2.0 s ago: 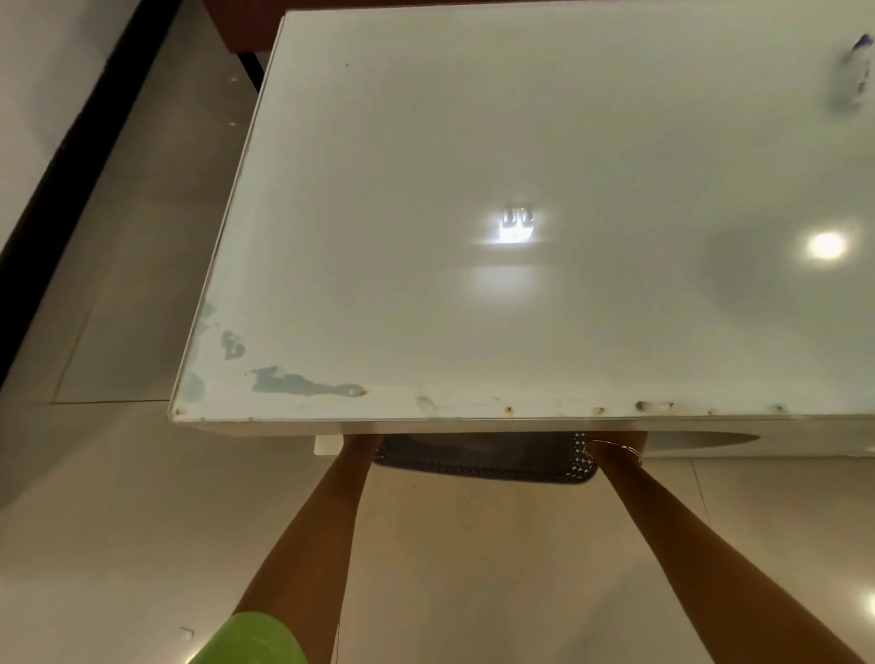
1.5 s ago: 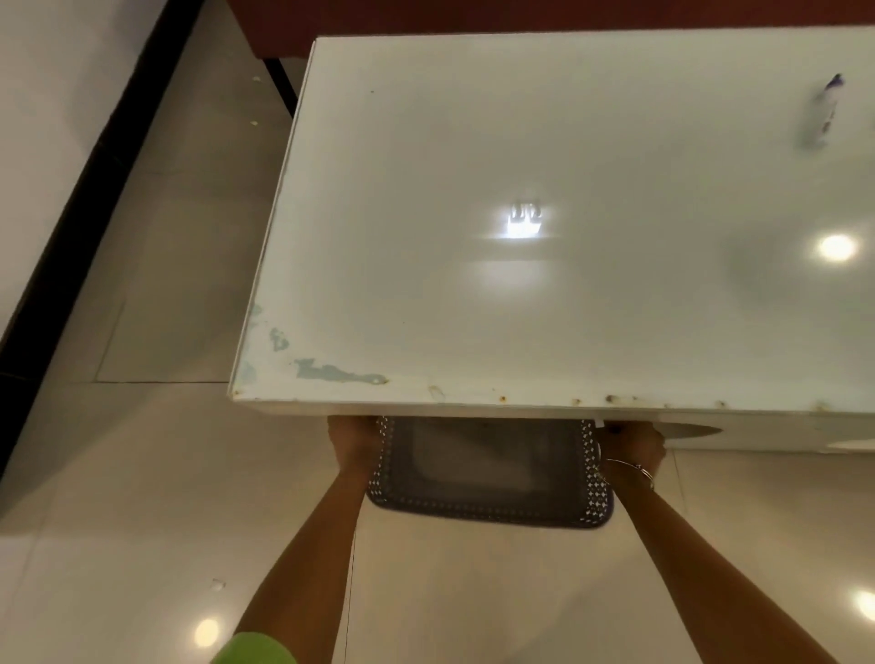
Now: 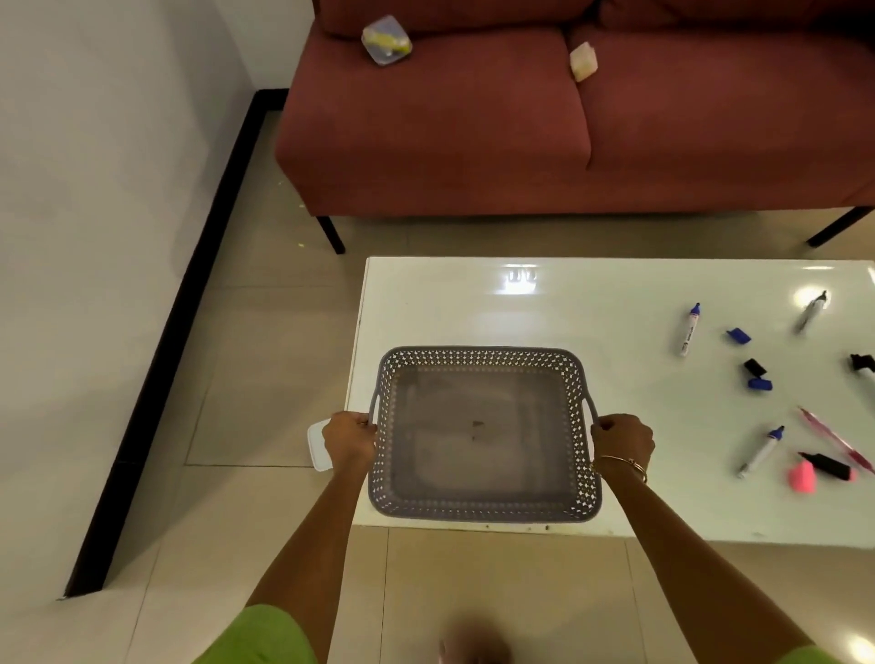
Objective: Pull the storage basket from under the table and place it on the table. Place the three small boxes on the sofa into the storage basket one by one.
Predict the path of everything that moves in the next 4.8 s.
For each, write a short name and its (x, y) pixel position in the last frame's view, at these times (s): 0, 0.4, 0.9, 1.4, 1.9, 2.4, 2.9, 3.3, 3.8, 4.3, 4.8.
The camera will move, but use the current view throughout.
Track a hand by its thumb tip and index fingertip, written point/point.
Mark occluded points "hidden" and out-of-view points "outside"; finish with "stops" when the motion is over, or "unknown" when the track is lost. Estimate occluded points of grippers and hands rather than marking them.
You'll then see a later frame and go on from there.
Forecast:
gray perforated storage basket: (483, 434) (484, 432) (494, 486) stops
square box with blue lid: (387, 41) (387, 41) (387, 41) (387, 41) (387, 41) (387, 41) (387, 41) (388, 40) (411, 21) (467, 121) (491, 329)
left hand: (368, 431)/(374, 427) (374, 422)/(371, 415) (404, 406)/(377, 357) (237, 332)/(203, 290) (163, 187)/(144, 141) (246, 46)/(238, 9) (332, 21)/outside (349, 49)/(350, 22) (369, 35)/(374, 7) (447, 88)/(467, 58) (485, 221)/(521, 196)
right hand: (600, 432)/(590, 430) (593, 416)/(596, 414) (443, 413)/(464, 360) (259, 334)/(293, 291) (199, 198)/(234, 160) (269, 67)/(301, 38) (340, 33)/(374, 11) (366, 61)/(385, 48) (398, 29)/(415, 26) (474, 124)/(484, 129) (490, 348)/(485, 358)

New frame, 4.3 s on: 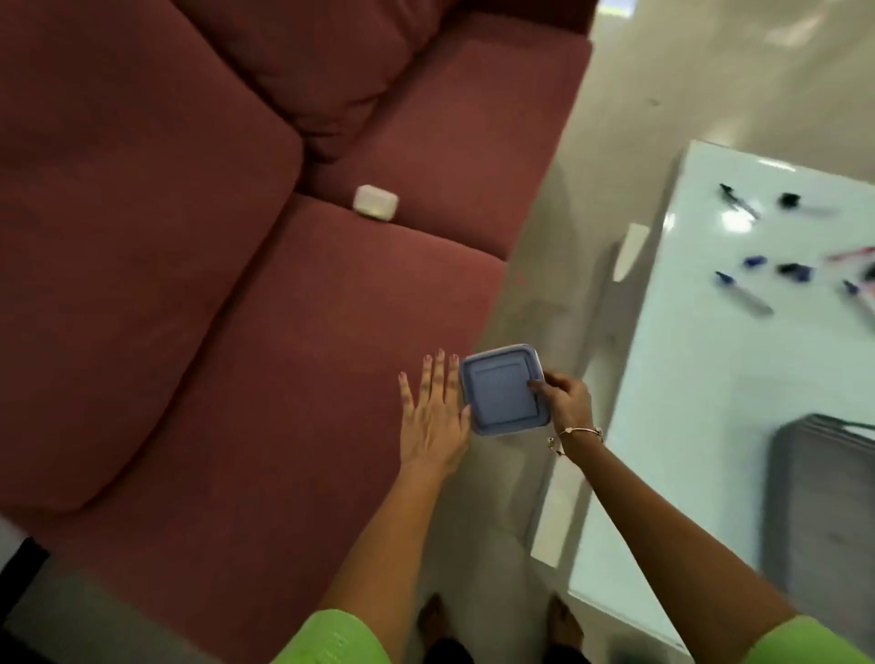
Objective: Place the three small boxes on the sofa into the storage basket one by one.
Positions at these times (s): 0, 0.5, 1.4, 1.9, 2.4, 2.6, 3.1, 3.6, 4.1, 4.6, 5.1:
square box with blue lid: (503, 390) (860, 510) (829, 602) stops
small box with pink lid: (375, 203) (375, 203) (375, 203) (375, 203) (375, 203) (375, 203) (375, 201) (399, 198) (597, 210) outside (832, 519)
left hand: (468, 399)/(448, 354) (744, 459)/(729, 403) (758, 499)/(748, 443) (715, 416)/(702, 362) (504, 235)/(488, 196) (448, 207)/(429, 173) (369, 208)/(348, 182) (383, 197)/(364, 169) (575, 200)/(567, 165) (768, 347)/(762, 302) (787, 420)/(796, 375)
right hand: (528, 388)/(529, 376) outside (857, 616)/(854, 621) (730, 431)/(756, 392) (522, 240)/(542, 205) (466, 206)/(482, 173) (376, 197)/(393, 185) (395, 203)/(412, 192) (607, 199)/(619, 206) outside (856, 536)/(851, 494)

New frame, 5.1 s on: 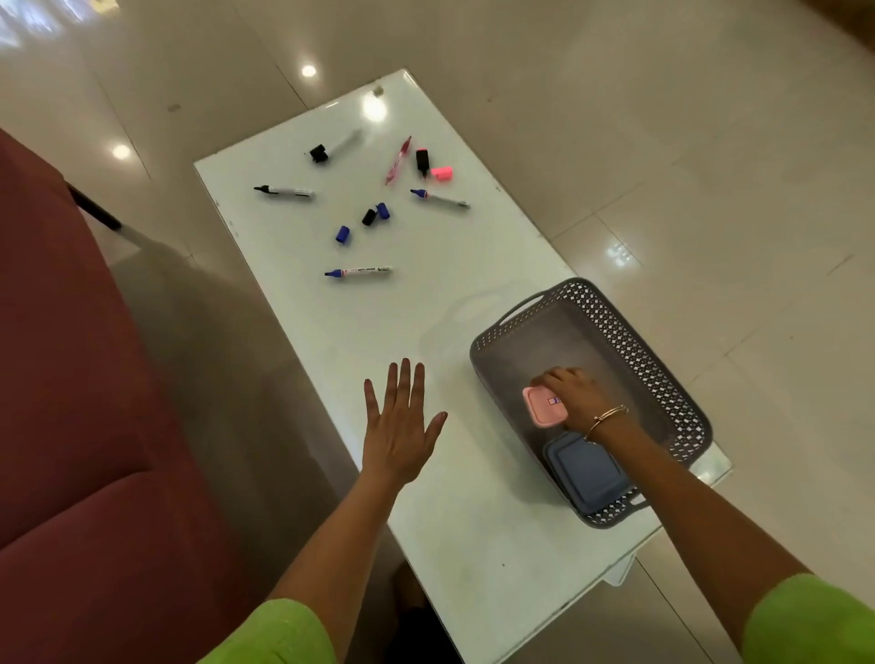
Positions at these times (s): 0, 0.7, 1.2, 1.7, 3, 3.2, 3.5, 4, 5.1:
small box with pink lid: (544, 405) (533, 434) (547, 424) stops
teal box with white lid: (619, 571) (619, 571) (619, 571) (619, 571) (689, 559) (800, 558) (841, 467) (666, 408) (639, 403)
left hand: (442, 409)/(416, 362) (442, 418)/(416, 372) (595, 547)/(583, 471) outside/(781, 600) (659, 559)/(670, 530) (744, 567)/(761, 528) (720, 483)/(708, 428) (635, 417)/(596, 373) (617, 406)/(589, 363)
right hand: (559, 417)/(534, 382) (535, 424)/(525, 412) (593, 519)/(632, 479) (796, 658)/(827, 619) (646, 551)/(715, 551) (738, 545)/(830, 538) (759, 472)/(854, 415) (631, 439)/(678, 374) (611, 436)/(652, 371)

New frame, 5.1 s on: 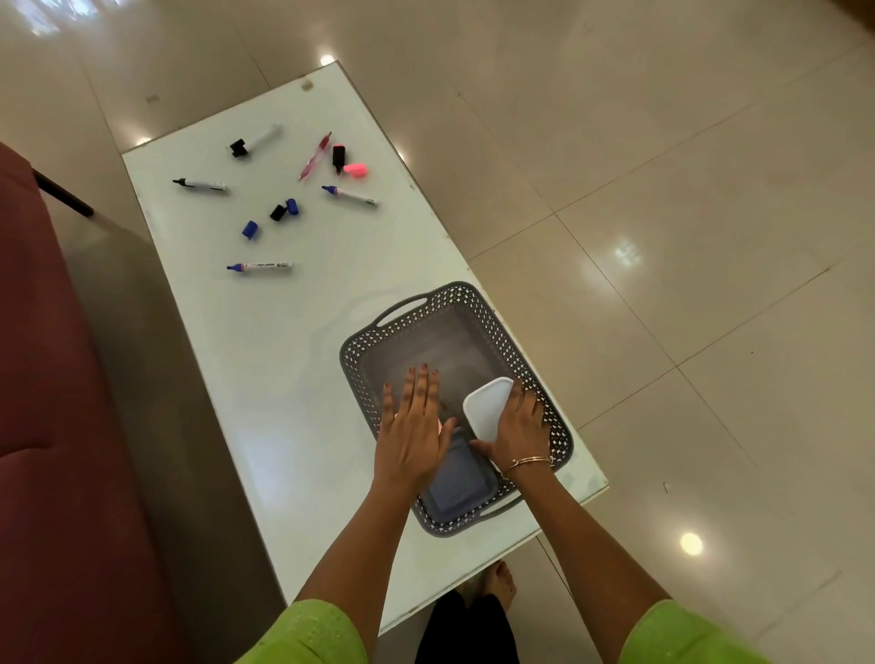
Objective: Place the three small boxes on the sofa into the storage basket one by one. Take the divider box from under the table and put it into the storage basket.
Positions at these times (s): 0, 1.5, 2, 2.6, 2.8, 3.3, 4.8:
teal box with white lid: (491, 413) (498, 417) (502, 427) stops
left hand: (451, 415)/(432, 369) (453, 409)/(432, 364) (455, 408)/(435, 365) (479, 378)/(457, 332) (539, 348)/(500, 314) (565, 259)/(509, 241) (377, 185)/(374, 196)
right hand: (468, 445)/(520, 381) (473, 448)/(525, 384) (508, 399)/(524, 374) (548, 330)/(534, 293) (566, 326)/(543, 288) (582, 251)/(553, 206) (363, 163)/(358, 160)

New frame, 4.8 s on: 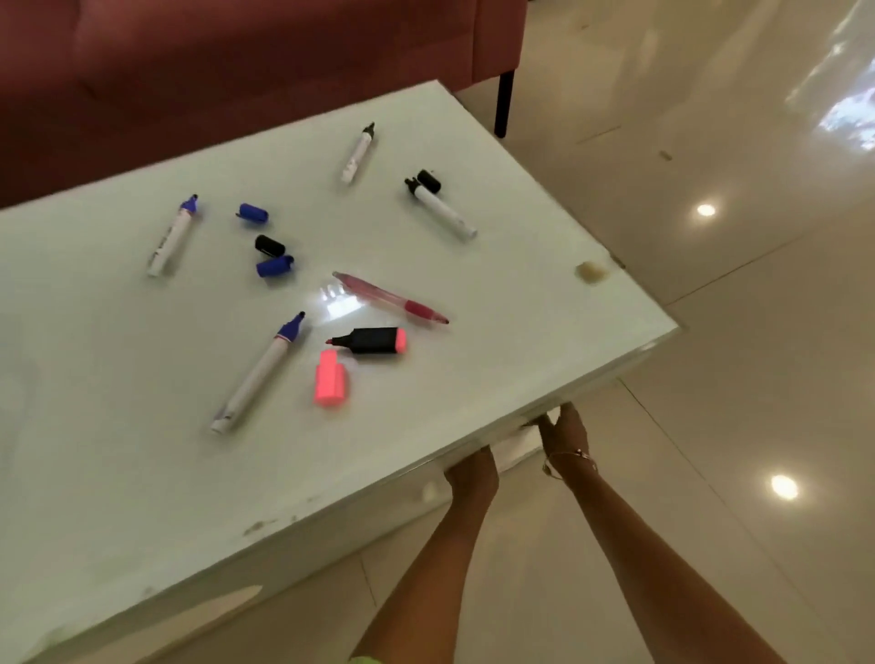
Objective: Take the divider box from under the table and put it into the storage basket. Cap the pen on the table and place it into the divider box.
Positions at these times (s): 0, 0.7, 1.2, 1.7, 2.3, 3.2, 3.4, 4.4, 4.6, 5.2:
black-bodied pink highlighter: (372, 341) (372, 341) (372, 341) (372, 341) (372, 341) (367, 347) (344, 324) outside outside outside
pink highlighter cap: (330, 379) (330, 379) (330, 379) (330, 379) (330, 379) (334, 362) (282, 367) outside outside outside
left hand: (483, 443)/(474, 438) outside unknown
right hand: (532, 414)/(548, 405) (644, 602)/outside outside outside outside (349, 347)/(375, 348) (330, 345)/(340, 324) outside outside outside

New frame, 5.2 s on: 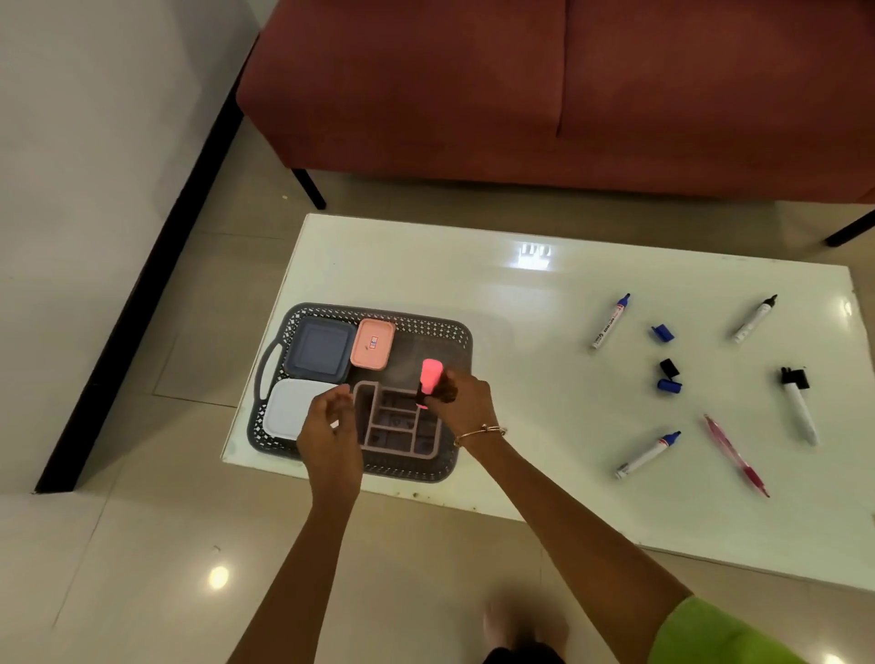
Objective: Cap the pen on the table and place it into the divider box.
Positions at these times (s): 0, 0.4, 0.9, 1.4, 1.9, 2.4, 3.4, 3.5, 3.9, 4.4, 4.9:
black-bodied pink highlighter: (425, 394) (431, 418) hidden hidden hidden hidden hidden hidden hidden hidden hidden
pink highlighter cap: (431, 374) (433, 404) hidden hidden hidden hidden hidden hidden hidden hidden hidden
white marker with blue tip: (648, 455) (648, 455) (656, 449) (593, 425) (557, 417) (528, 430) hidden hidden hidden (424, 424) (424, 424)
blue marker cap: (669, 386) (669, 386) (669, 386) (682, 376) (609, 377) (556, 402) hidden hidden hidden (434, 392) (434, 392)
left hand: (344, 397)/(349, 390) (419, 394)/(419, 396) (657, 444)/(640, 434) (600, 432)/(594, 435) (571, 423)/(561, 418) (546, 433)/(536, 421) (412, 398)/(410, 369) (439, 383)/(437, 351) (474, 361)/(478, 332) (544, 356)/(553, 336) (615, 328)/(601, 319)
right hand: (424, 399)/(431, 379) (445, 405)/(444, 384) (668, 398)/(680, 388) (667, 374)/(665, 363) (618, 378)/(615, 364) (561, 394)/(555, 391) (430, 454)/(417, 434) (437, 435)/(427, 423) unknown

